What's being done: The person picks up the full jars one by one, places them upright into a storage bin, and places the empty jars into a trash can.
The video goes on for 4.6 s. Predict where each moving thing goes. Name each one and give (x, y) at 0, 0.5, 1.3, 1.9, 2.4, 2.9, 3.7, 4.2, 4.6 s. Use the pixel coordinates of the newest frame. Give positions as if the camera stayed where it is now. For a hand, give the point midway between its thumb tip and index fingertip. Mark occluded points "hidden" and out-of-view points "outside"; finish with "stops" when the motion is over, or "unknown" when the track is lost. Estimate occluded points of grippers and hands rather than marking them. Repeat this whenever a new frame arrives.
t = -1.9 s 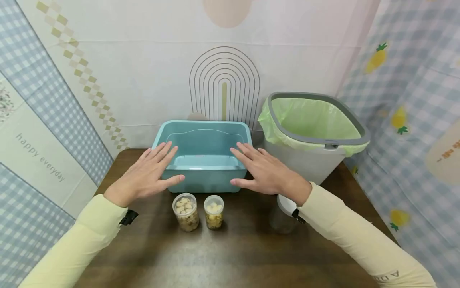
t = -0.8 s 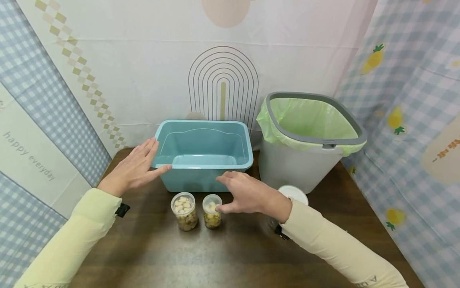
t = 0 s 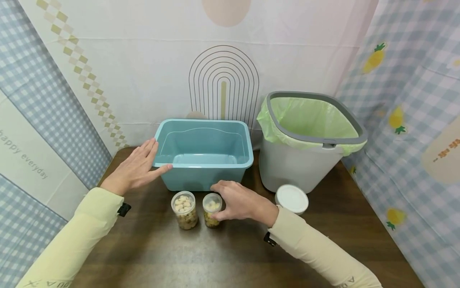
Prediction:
small clear jar of yellow-green snacks: (212, 210) (212, 210) (211, 210) (213, 205) (214, 198) (216, 185) (216, 161) (215, 146) (214, 140)
right hand: (213, 203) (211, 205) (210, 205) (212, 201) (214, 194) (216, 181) (216, 153) (216, 139) (214, 133)

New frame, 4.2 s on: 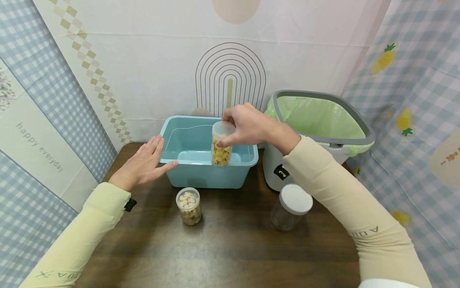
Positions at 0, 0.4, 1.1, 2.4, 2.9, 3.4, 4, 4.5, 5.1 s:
small clear jar of yellow-green snacks: (222, 144) (223, 138) (223, 131) (216, 134) (214, 141) (216, 147) stops
right hand: (223, 137) (221, 131) (222, 124) (218, 129) (218, 136) (219, 141) (219, 141) (219, 141) (218, 129)

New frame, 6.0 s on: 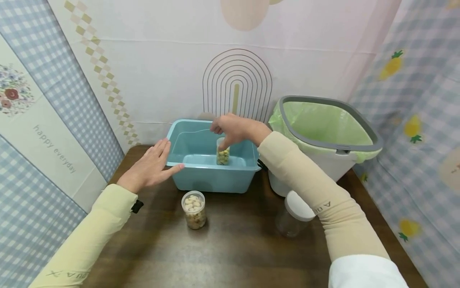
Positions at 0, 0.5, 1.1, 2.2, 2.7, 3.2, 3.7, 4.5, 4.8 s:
medium clear jar of pale nuts: (194, 210) (194, 210) (194, 210) (194, 210) (194, 210) (195, 210) (197, 211) (204, 211) (207, 210)
right hand: (216, 140) (212, 159) (204, 179) (195, 202) (193, 203) (194, 204) (196, 206) (203, 205) (206, 205)

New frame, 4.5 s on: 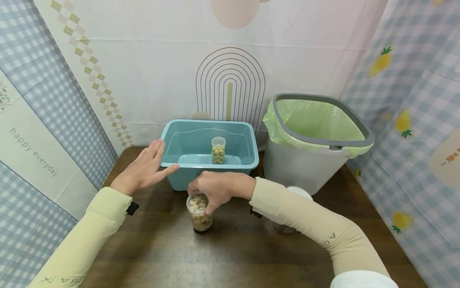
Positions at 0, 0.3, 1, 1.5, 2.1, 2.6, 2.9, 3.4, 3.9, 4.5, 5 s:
medium clear jar of pale nuts: (199, 211) (202, 210) (206, 199) (209, 183) (212, 161) (210, 145) (210, 141) (205, 138) (204, 138) (201, 139) (202, 144)
right hand: (198, 205) (201, 205) (207, 193) (210, 176) (214, 152) (212, 137) (212, 132) (209, 129) (209, 130) (203, 134) (205, 138)

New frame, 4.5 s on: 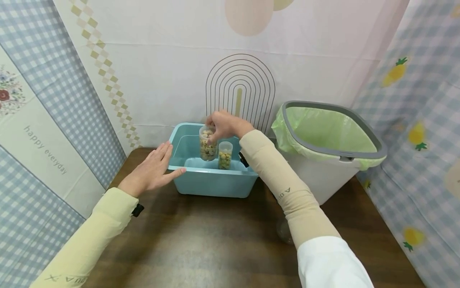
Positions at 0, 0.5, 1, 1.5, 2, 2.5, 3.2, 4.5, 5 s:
medium clear jar of pale nuts: (208, 143) (209, 148) (210, 154) (208, 156) (208, 158) stops
right hand: (210, 138) (212, 142) (212, 150) (207, 151) (207, 154) (203, 146) unknown

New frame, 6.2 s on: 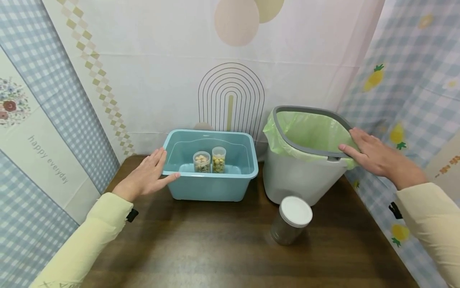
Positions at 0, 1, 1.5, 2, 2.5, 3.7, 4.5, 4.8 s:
left hand: (174, 162) (190, 156) (219, 163) (244, 173) (268, 191) (292, 210) (290, 210) (285, 207)

